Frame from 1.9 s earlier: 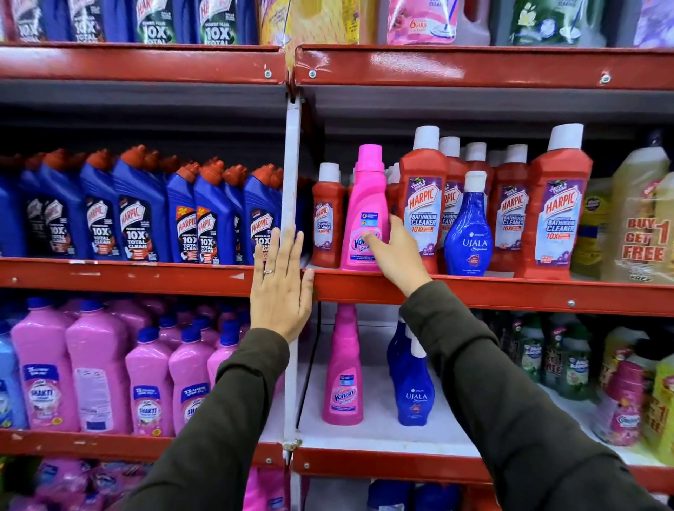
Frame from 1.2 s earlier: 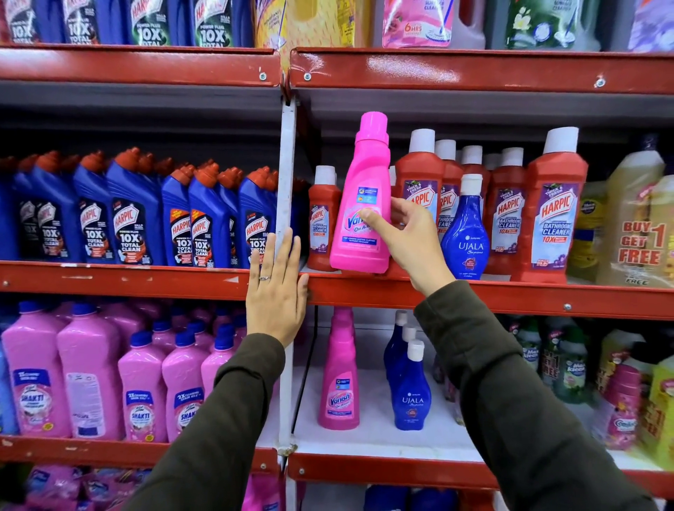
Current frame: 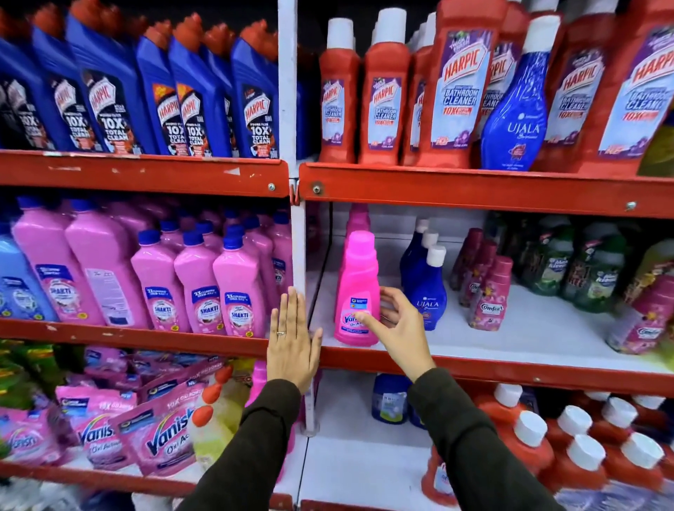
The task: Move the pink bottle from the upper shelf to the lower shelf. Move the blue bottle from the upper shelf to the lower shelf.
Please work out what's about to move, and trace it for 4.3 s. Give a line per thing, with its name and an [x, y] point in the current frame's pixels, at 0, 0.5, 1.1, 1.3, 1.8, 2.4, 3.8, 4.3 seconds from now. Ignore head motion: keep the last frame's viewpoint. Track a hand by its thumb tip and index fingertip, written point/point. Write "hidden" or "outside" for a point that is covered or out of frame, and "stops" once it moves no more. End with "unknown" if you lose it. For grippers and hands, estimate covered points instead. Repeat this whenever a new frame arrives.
blue Ujala bottle: [519, 109] [519, 109] [519, 109] [519, 109] [519, 109] [519, 111] [463, 275] [437, 309]
left hand: [312, 325]/[293, 293] [311, 328]/[294, 295] [315, 330]/[296, 295] [326, 311]/[304, 277] [404, 185]/[386, 138] [409, 176]/[396, 127] [385, 281]/[368, 242] [375, 325]/[357, 291]
right hand: [358, 315]/[372, 292] [356, 319]/[369, 297] [373, 314]/[381, 294] [416, 301]/[424, 274] [517, 193]/[551, 152] [530, 134]/[540, 99] [475, 293]/[480, 259] [445, 322]/[451, 294]

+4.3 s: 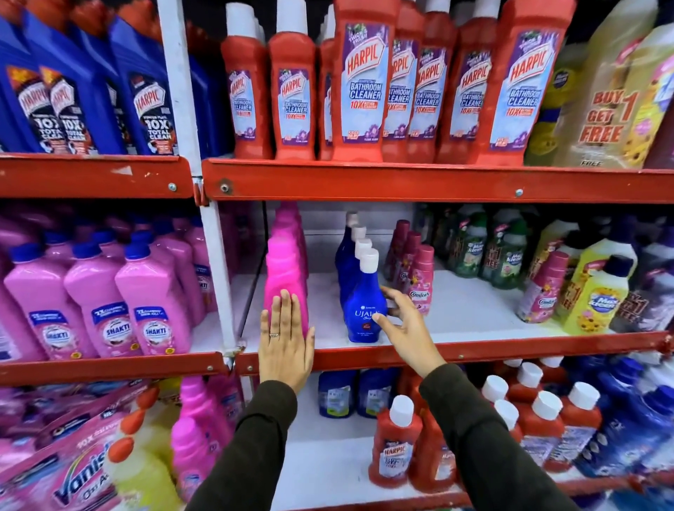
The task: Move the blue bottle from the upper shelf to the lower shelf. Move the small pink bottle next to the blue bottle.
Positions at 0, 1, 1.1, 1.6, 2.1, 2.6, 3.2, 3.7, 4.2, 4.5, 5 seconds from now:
small pink Comfort bottle: [543, 288] [543, 288] [543, 288] [543, 288] [542, 288] [481, 287] [436, 303] [442, 302] [445, 299] [434, 307] [434, 307]
left hand: [308, 324]/[284, 291] [332, 324]/[311, 289] [353, 319]/[335, 284] [381, 319]/[367, 285] [381, 319]/[366, 286] [380, 319]/[366, 286] [381, 320]/[368, 287] [443, 309]/[409, 286] [428, 301]/[410, 291] [387, 322]/[377, 305] [344, 310]/[339, 303]
right hand: [375, 313]/[377, 286] [381, 314]/[386, 286] [397, 309]/[404, 281] [525, 281]/[564, 265] [542, 285]/[557, 276] [474, 278]/[494, 266] [426, 294]/[446, 282] [472, 292]/[439, 295] [462, 289]/[428, 295] [449, 323]/[433, 312] [400, 304]/[380, 303]

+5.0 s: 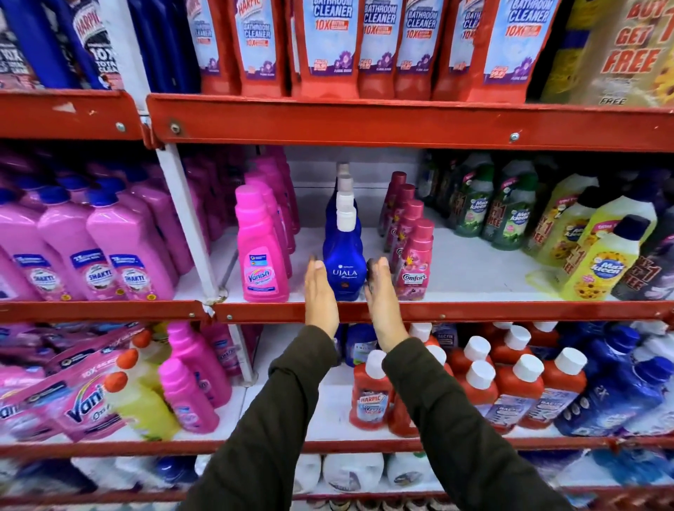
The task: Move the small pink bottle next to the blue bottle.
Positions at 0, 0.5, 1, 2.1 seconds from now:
left hand: [319, 265]/[319, 258] [326, 263]/[319, 255] [329, 263]/[319, 252] [243, 264]/[247, 259]
right hand: [377, 261]/[356, 259] [371, 261]/[356, 259] [372, 257]/[351, 258] [276, 265]/[269, 267]

